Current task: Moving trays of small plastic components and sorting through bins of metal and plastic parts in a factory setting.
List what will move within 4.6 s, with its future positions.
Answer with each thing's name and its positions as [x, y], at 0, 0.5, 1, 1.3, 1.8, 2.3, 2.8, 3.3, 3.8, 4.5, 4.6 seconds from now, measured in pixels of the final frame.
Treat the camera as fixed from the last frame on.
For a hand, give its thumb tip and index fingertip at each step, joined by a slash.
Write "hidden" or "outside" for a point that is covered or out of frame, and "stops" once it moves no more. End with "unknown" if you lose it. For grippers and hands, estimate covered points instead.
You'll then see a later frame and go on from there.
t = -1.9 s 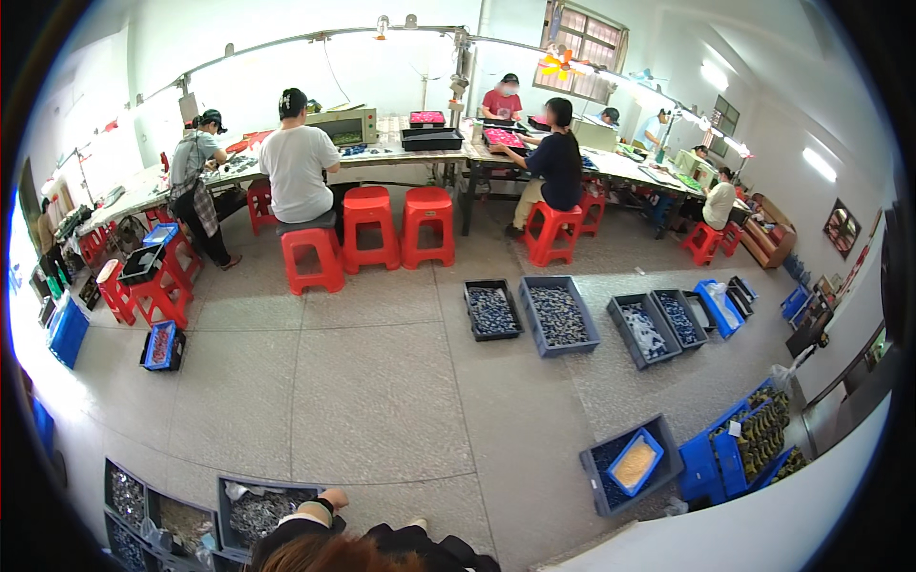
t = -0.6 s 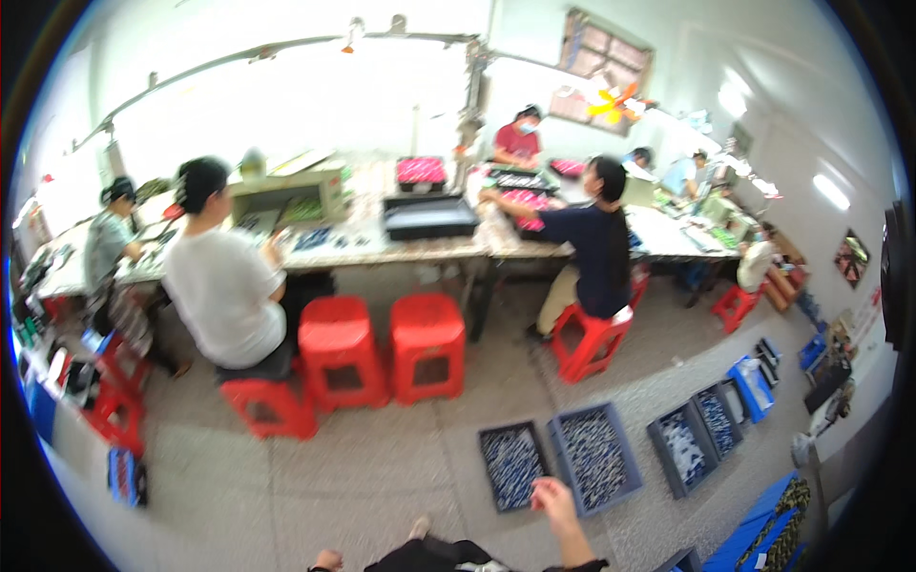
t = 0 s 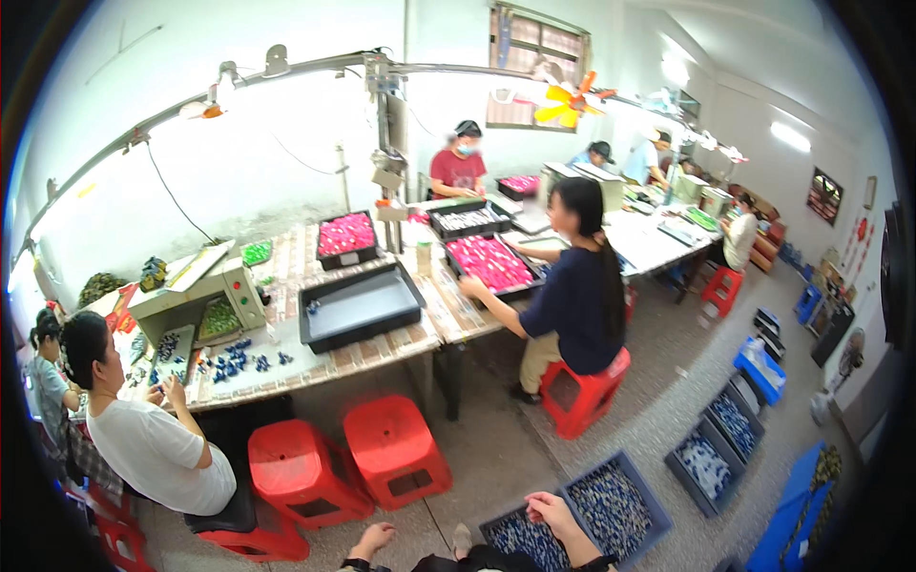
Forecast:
black bin of pink caps: [490, 265] [490, 265] [490, 265] [490, 265] [477, 274] [480, 271] [490, 242] [453, 214] [416, 227] [401, 236] [412, 234]
left hand: [392, 532]/[392, 530] [445, 417]/[447, 416] [425, 356]/[428, 356] [444, 315]/[446, 315] [453, 298]/[453, 307] [451, 284]/[456, 296] [456, 249]/[461, 260] [414, 244]/[421, 247] [374, 264]/[378, 268] [367, 277]/[372, 278] [368, 280]/[374, 281]
right hand: [530, 502]/[525, 501] [535, 387]/[531, 387] [508, 322]/[505, 322] [517, 277]/[516, 276] [522, 279]/[528, 276] [524, 280]/[523, 281] [544, 244]/[542, 246] [497, 228]/[496, 230] [449, 237]/[448, 245] [448, 243]/[448, 252] [457, 243]/[456, 251]

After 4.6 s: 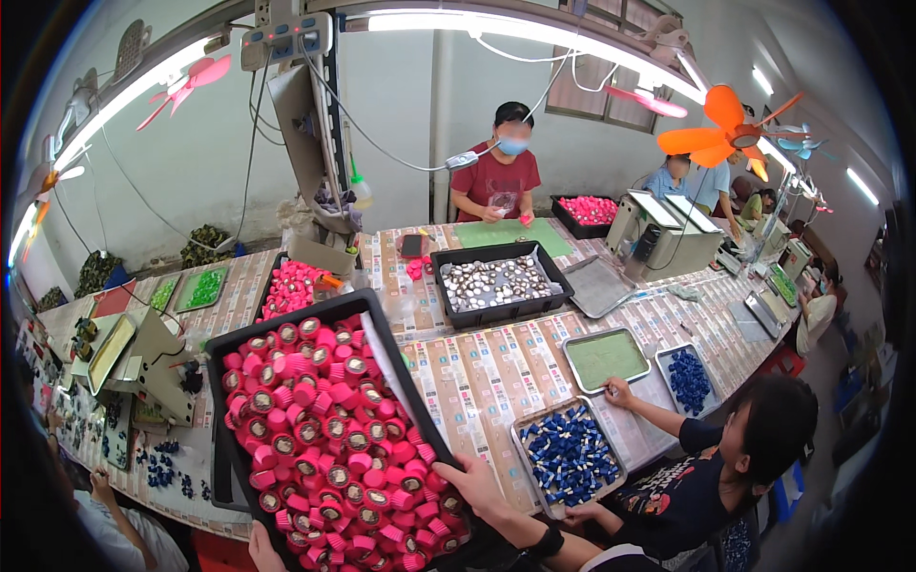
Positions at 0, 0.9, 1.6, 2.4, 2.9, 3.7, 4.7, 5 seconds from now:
black bin of pink caps: [343, 443] [511, 393] [487, 303] [472, 281] stops
left hand: [263, 519]/[277, 511] [434, 412]/[446, 421] [436, 326]/[449, 333] [431, 298]/[429, 307] [468, 349]/[468, 341] [474, 495]/[473, 496] [517, 412]/[511, 410] [513, 402]/[505, 411]
right hand: [435, 467]/[436, 470] [603, 425]/[597, 426] [561, 301]/[556, 314] [526, 277]/[537, 283] [497, 325]/[503, 319] [523, 506]/[523, 502] [591, 504]/[589, 503] [576, 503]/[576, 500]

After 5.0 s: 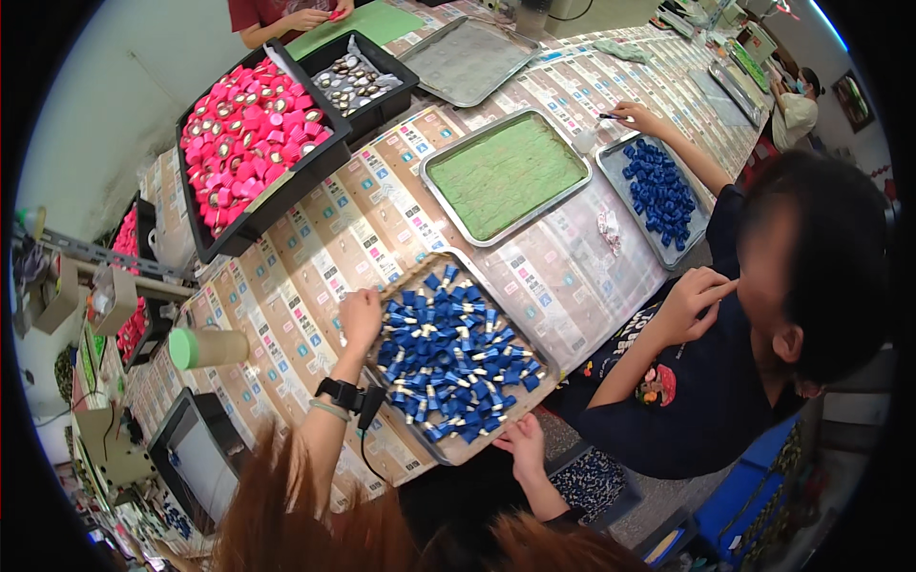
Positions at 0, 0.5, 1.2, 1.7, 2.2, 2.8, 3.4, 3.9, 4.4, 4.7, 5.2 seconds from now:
metal tray of blue and white parts: [452, 356] [426, 303] [411, 305] stops
translucent glue bottle: [584, 142] [584, 142] [584, 142] [596, 131] [565, 264] [594, 302] [593, 310] [591, 307] [587, 310] [586, 308] [581, 248]
blue plastic part with white tip: hidden hidden hidden [452, 260] [501, 262] [530, 280] [531, 286] [531, 285] [528, 286] [526, 287] [489, 279]
left hand: [375, 286]/[373, 298] [359, 238]/[356, 228] [435, 261]/[425, 258] [447, 261]/[445, 257] [509, 270]/[502, 248] [538, 292]/[535, 269] [542, 296]/[537, 277] [541, 295]/[537, 275] [537, 299]/[534, 278] [534, 299]/[530, 278] [503, 288]/[496, 269]
right hand: [508, 420]/[509, 412] [491, 377]/[491, 374] [593, 147]/[615, 135] [594, 141]/[601, 135] [567, 283]/[567, 259] [582, 319]/[606, 296] [581, 323]/[601, 301] [574, 321]/[599, 299] [571, 324]/[594, 301] [571, 320]/[593, 301] [570, 255]/[591, 235]

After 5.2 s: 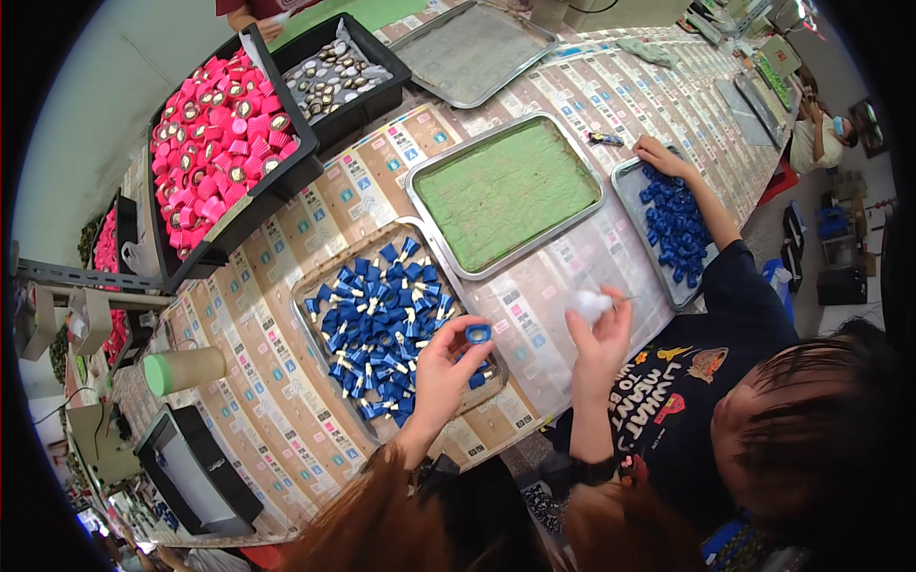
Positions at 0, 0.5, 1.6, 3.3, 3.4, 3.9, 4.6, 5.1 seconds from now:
translucent glue bottle: [588, 306] [605, 129] [587, 120] [587, 120] [587, 120] [587, 120] [591, 124] [561, 142]
blue plastic part with white tip: [478, 333] [447, 338] [468, 332] [464, 334] [465, 333] [467, 333] [460, 331] [443, 296]
small blue and yellow cutter: [605, 139] hidden [618, 121] [614, 109] [617, 108] [609, 120] [595, 148] [595, 148]
left hand: [493, 346]/[487, 321] [458, 345]/[451, 325] [480, 341]/[473, 322] [477, 342]/[470, 325] [478, 341]/[471, 324] [478, 341]/[471, 324] [472, 340]/[465, 322] [455, 301]/[445, 285]
right hand: [575, 311]/[602, 288] [600, 127]/[614, 118] [608, 116]/[617, 114] [610, 106]/[618, 114] [608, 107]/[616, 112] [592, 122]/[615, 124] [587, 128]/[594, 124] [560, 146]/[558, 136]

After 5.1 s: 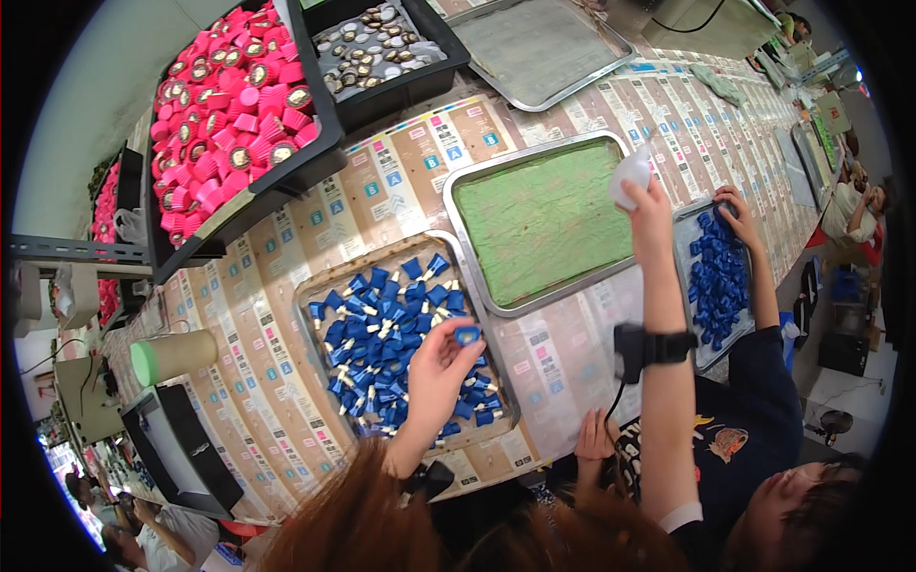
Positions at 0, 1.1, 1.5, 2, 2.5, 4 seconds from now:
translucent glue bottle: [630, 180] [606, 422] [606, 429] [598, 428] [601, 433] [598, 445]
blue plastic part with white tip: [467, 336] [538, 367] [537, 373] [530, 371] [532, 373] [521, 380]
left hand: [479, 345]/[471, 323] [544, 381]/[542, 358] [543, 386]/[540, 362] [534, 384]/[532, 362] [539, 388]/[536, 364] [513, 381]/[523, 369]
right hand: [626, 183]/[625, 168] [598, 420]/[619, 405] [595, 424]/[615, 411] [582, 425]/[606, 413] [589, 426]/[609, 414] [574, 442]/[606, 426]

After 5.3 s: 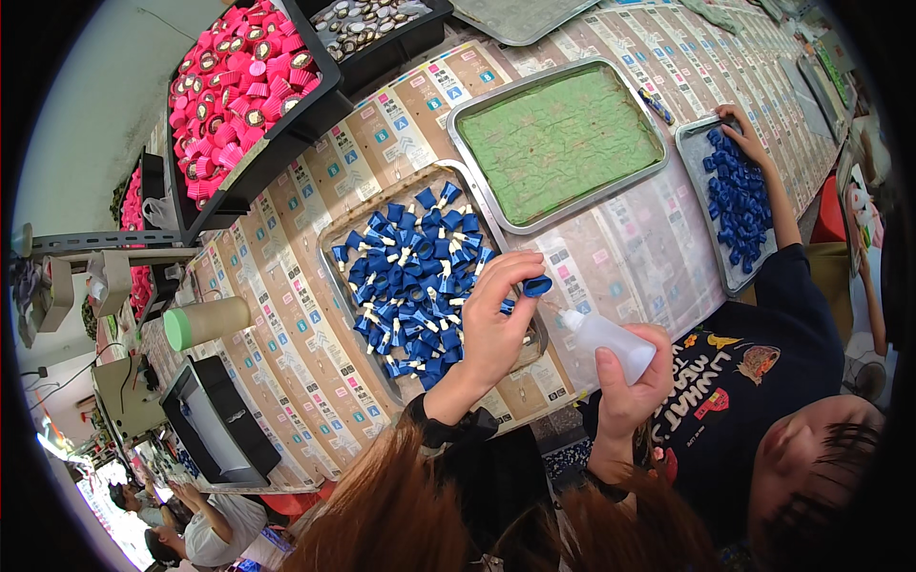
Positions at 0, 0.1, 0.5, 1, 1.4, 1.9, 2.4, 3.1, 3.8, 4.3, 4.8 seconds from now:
translucent glue bottle: [613, 345] [613, 343] [623, 307] [596, 227] stops
blue plastic part with white tip: [534, 287] [533, 288] [512, 270] [510, 277] [538, 288] [565, 287] [557, 308] [561, 323] [581, 343] [590, 354] [587, 364]
blue plastic cap piece: hidden hidden hidden hidden hidden [719, 244] [603, 303] [583, 326] [596, 347] [609, 356] [611, 363]
left hand: [534, 292]/[539, 270] [532, 291]/[536, 270] [505, 281]/[512, 259] [522, 291]/[516, 265] [544, 302]/[539, 277] [569, 305]/[566, 278] [560, 324]/[556, 295] [562, 333]/[559, 310] [574, 350]/[582, 329] [584, 366]/[598, 338] [583, 382]/[593, 347]
right hand: [595, 351]/[623, 334] [595, 349]/[625, 334] [622, 319]/[640, 296] [586, 242]/[599, 216] [726, 205]/[739, 197] [707, 241]/[717, 231] [605, 316]/[611, 285] [590, 344]/[594, 328] [596, 367]/[603, 350] [600, 374]/[611, 357] [625, 364]/[620, 342]

